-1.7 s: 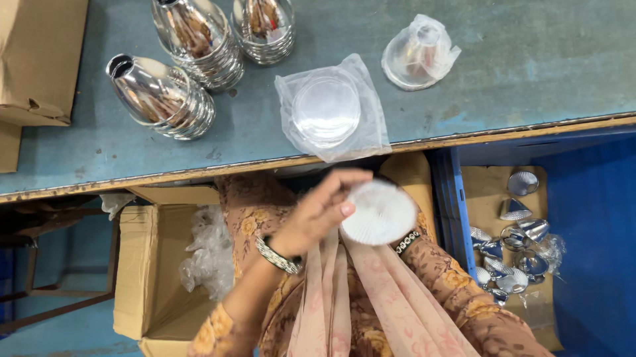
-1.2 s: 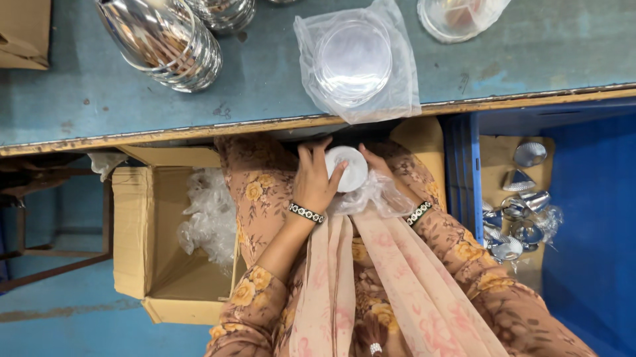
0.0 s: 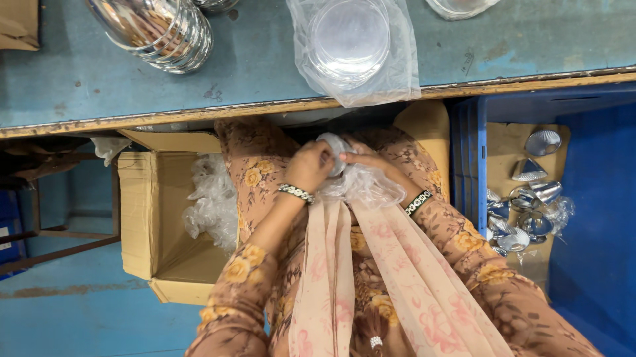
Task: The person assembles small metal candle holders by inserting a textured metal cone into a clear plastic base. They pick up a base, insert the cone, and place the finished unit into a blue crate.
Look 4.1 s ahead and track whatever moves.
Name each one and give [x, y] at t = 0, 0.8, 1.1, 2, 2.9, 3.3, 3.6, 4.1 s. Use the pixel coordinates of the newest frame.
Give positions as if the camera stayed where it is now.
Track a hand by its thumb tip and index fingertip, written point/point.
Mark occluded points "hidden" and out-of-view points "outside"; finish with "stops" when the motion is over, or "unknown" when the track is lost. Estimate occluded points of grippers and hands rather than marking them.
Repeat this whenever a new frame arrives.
ribbed shiny metal cone: [332, 155] [338, 151] [332, 159] [332, 155] outside outside outside outside
ribbed shiny metal cone: [461, 4] [461, 4] [461, 4] [461, 4] [461, 4] [461, 4] [461, 4] outside
bunch of clear plastic wrappers: [366, 185] [371, 179] [366, 184] [372, 166] [359, 158] [359, 156] [355, 157] [361, 177]
left hand: [331, 159]/[328, 152] [325, 158]/[329, 147] [324, 156]/[329, 153] [326, 157]/[329, 150] outside outside outside [468, 22]/outside
right hand: [339, 156]/[333, 142] [349, 149]/[346, 137] [341, 159]/[340, 140] [358, 148]/[353, 141] [368, 138]/[364, 135] [365, 144]/[361, 140] [362, 147]/[359, 141] [360, 153]/[360, 148]

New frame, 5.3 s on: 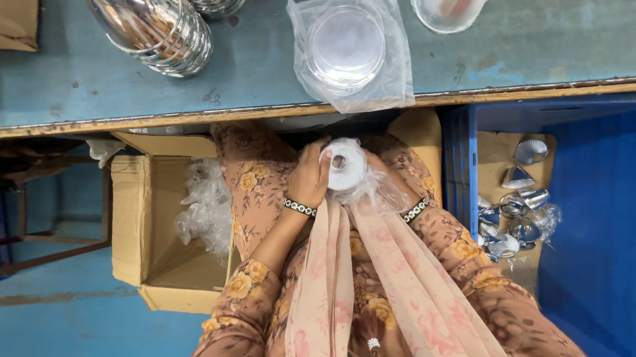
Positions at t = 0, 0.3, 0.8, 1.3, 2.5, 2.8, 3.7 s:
ribbed shiny metal cone: [343, 165] [337, 153] [330, 159] [326, 157] [333, 160] [338, 164] [342, 162]
bunch of clear plastic wrappers: [378, 190] [375, 184] [365, 181] [362, 179] [373, 165] [379, 158] [377, 189]
left hand: [326, 156]/[324, 144] [334, 166]/[334, 154] [317, 165]/[322, 157] [303, 152]/[320, 145] [305, 152]/[324, 148] [311, 156]/[326, 153] [348, 178]/[342, 148]
right hand: [362, 172]/[356, 163] [358, 167]/[352, 155] [348, 147]/[347, 146] [354, 142]/[353, 143] [362, 139]/[361, 136] [366, 136]/[364, 133] [353, 154]/[347, 150]

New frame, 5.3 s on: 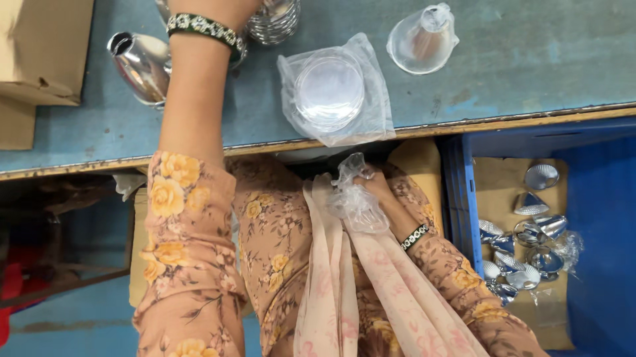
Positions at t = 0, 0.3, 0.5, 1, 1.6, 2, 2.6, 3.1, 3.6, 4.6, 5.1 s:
ribbed shiny metal cone: [422, 40] [422, 40] [422, 40] [439, 51] [431, 58] [434, 60] [428, 60] [431, 58] [427, 64] [424, 56] [410, 61]
right hand: [353, 180]/[354, 169] [354, 179]/[354, 163] [353, 179]/[350, 165] [354, 170]/[351, 167] [350, 167]/[347, 163] [352, 169]/[348, 165] [346, 176]/[341, 174] [330, 190]/[325, 187] [329, 191]/[325, 187] [346, 177]/[340, 176] [347, 176]/[341, 175]

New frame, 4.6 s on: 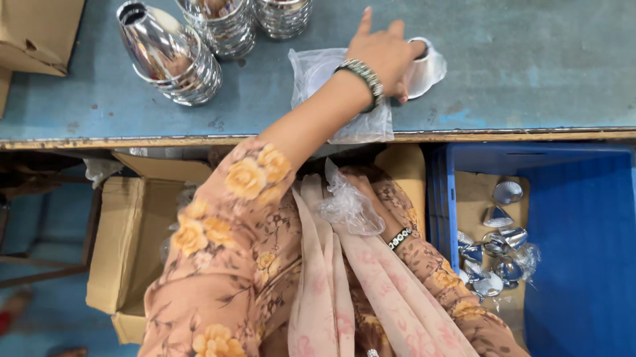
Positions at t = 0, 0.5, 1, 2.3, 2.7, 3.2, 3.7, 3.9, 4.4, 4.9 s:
ribbed shiny metal cone: [421, 67] [414, 71] [428, 222] [320, 194] [322, 196] [328, 180] [329, 182] [339, 181] stops
bunch of clear plastic wrappers: [350, 204] [350, 207] [359, 225] [354, 226] [349, 228] [348, 219] [348, 219] [356, 214] stops
left hand: [400, 100]/[413, 55] [412, 90]/[399, 59] [389, 204]/[390, 194] [312, 182]/[319, 182] [309, 183]/[315, 177] [315, 190]/[303, 174] [319, 186]/[315, 183] [316, 186]/[312, 184] [299, 173]/[296, 168] [309, 186]/[306, 184]
right hand: [338, 181]/[331, 180] [339, 180]/[333, 179] [346, 179]/[338, 178] [329, 198]/[324, 184] [329, 198]/[327, 189] [335, 188]/[334, 184] [335, 188]/[333, 182] [336, 194]/[333, 188] [336, 188]/[334, 184] [338, 187]/[336, 185]

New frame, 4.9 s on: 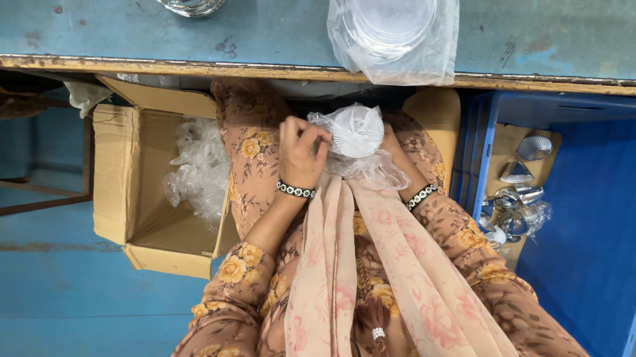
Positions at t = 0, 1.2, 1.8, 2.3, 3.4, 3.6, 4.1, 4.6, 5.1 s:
ribbed shiny metal cone: [357, 131] [350, 125] [330, 43] hidden hidden hidden hidden hidden hidden
bunch of clear plastic wrappers: [376, 172] [373, 165] [370, 146] [364, 154] [365, 183] [364, 153] [357, 149] [345, 148] [332, 131]
left hand: [328, 137]/[324, 135] [339, 155]/[339, 147] [303, 93]/[309, 86] outside [365, 195]/[368, 124] [361, 180]/[353, 108] [357, 169]/[347, 109] [344, 154]/[345, 124] [320, 129]/[334, 123]
right hand: [357, 136]/[355, 133] [353, 139]/[351, 137] [357, 133]/[350, 122] [357, 134]/[354, 128] [348, 145]/[341, 127] [364, 119]/[359, 119] [362, 110]/[353, 111] [370, 112]/[352, 114] [353, 125]/[343, 120]

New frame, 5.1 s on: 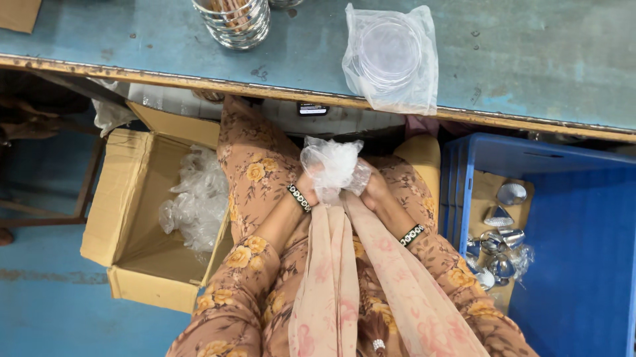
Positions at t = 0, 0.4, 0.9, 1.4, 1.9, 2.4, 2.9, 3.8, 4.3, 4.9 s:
ribbed shiny metal cone: [229, 5] [229, 5] [229, 5] [229, 5] [229, 5] [229, 5] [229, 5] [229, 5] outside [365, 169]
bunch of clear plastic wrappers: [335, 167] [334, 164] [346, 182] [354, 190] [358, 169] [367, 165] [303, 119] hidden hidden hidden
left hand: [324, 164]/[336, 161] [327, 161]/[337, 159] [348, 181]/[352, 179] [356, 184]/[353, 185] [357, 173]/[358, 165] [370, 190]/[381, 165] [310, 142]/[315, 126] [263, 121]/[258, 127] [269, 4]/outside [347, 144]/[380, 136]
right hand: [355, 162]/[346, 157] [349, 172]/[341, 167] [358, 185]/[355, 173] [356, 209]/[366, 181] [367, 179]/[365, 166] [373, 175]/[372, 165] [362, 160]/[358, 151] [349, 177]/[343, 177] [352, 181]/[346, 180] [399, 186]/[384, 172]

